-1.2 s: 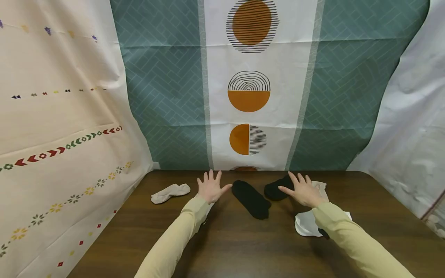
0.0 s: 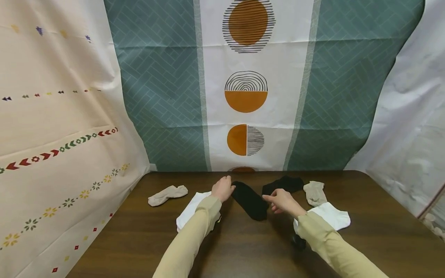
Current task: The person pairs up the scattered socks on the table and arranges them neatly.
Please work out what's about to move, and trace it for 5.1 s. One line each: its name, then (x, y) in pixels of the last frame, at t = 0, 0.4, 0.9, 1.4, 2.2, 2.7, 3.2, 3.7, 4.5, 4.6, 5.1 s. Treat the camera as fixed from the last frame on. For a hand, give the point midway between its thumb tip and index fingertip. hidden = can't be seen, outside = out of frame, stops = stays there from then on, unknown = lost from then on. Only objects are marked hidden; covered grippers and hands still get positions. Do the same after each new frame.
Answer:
black ankle sock: (249, 200) (249, 200) (249, 200) (249, 200) (250, 201) (251, 202) (253, 204) (254, 207) (256, 211) stops
left hand: (230, 185) (230, 184) (231, 185) (232, 187) (229, 188) (228, 190) (227, 191) (227, 197) (226, 206) (226, 206) (226, 211)
right hand: (265, 199) (264, 205) (264, 211) (263, 212) (263, 213) (267, 210) (270, 208) (273, 208) stops

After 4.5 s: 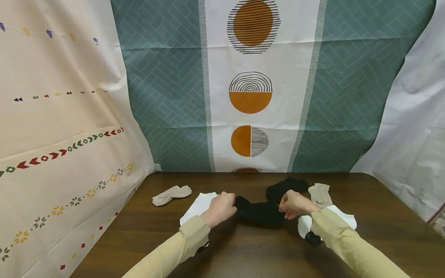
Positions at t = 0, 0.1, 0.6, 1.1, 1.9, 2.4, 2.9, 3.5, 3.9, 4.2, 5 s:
left hand: (230, 207) (229, 207) (229, 211) (230, 218) (230, 221) (236, 210) (244, 200) (250, 194) (256, 195) (258, 194) (262, 198)
right hand: (279, 210) (280, 211) (280, 211) (281, 215) (280, 216) (282, 206) (284, 197) (286, 187) (287, 183) (287, 182) (288, 179)

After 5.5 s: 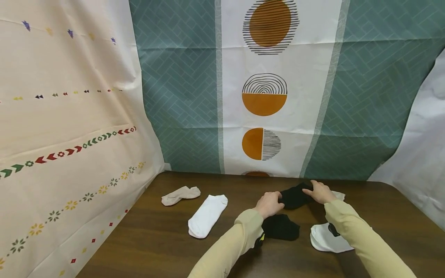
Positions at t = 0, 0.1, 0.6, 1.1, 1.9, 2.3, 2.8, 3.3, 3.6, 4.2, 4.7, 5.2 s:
black ankle sock: (296, 196) (296, 196) (294, 196) (293, 197) (290, 198) (288, 200) (286, 201) (283, 200) (283, 200) (280, 198) (278, 196) (275, 197)
left hand: (281, 202) (282, 202) (283, 203) (279, 209) (268, 201) (263, 200) (260, 200) (256, 200) (254, 198) (250, 196) (246, 193) (242, 193)
right hand: (307, 186) (307, 187) (306, 190) (304, 193) (307, 194) (307, 197) (307, 202) (304, 200) (303, 197) (299, 195) (297, 194) (294, 195)

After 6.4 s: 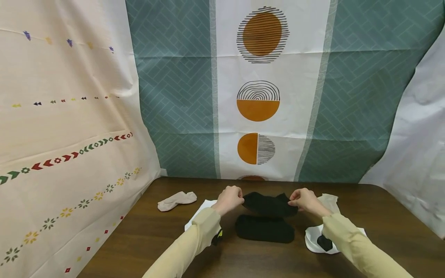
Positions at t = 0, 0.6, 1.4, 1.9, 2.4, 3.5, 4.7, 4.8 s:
black ankle sock: (269, 205) (267, 210) (265, 215) (266, 219) (266, 222) (266, 226) stops
left hand: (239, 200) (237, 205) (236, 209) (237, 212) (236, 216) (235, 222) (253, 236) (253, 238)
right hand: (289, 204) (287, 208) (285, 213) (286, 216) (286, 219) (286, 221) (278, 231) (278, 232)

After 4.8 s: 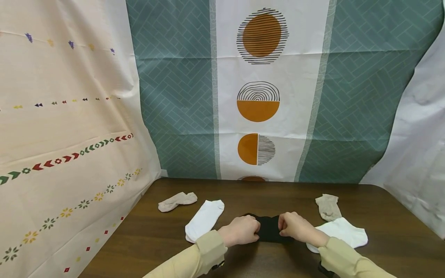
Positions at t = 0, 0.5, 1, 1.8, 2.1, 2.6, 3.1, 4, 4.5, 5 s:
black ankle sock: (268, 231) (268, 230) (267, 224) (264, 213) (263, 208) (261, 201) (260, 197) (259, 193) stops
black ankle sock: (268, 228) (268, 227) (267, 221) (264, 210) (263, 205) (261, 199) (260, 195) (259, 192) stops
left hand: (254, 238) (253, 239) (252, 232) (251, 221) (251, 217) (251, 211) (251, 207) (250, 203) stops
right hand: (279, 232) (279, 234) (277, 229) (274, 219) (274, 214) (273, 209) (272, 205) (271, 202) stops

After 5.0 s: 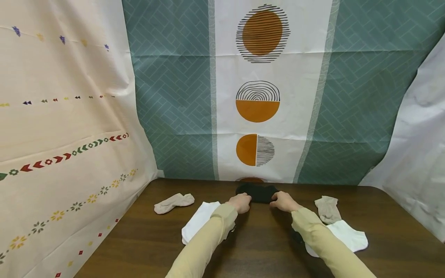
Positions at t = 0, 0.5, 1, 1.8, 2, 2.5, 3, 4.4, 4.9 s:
left hand: (247, 204) (248, 199) (247, 199) (249, 204) (254, 206) (267, 212) (280, 220) (303, 235) (304, 239)
right hand: (270, 203) (271, 198) (275, 198) (288, 203) (292, 205) (303, 211) (316, 213) unknown

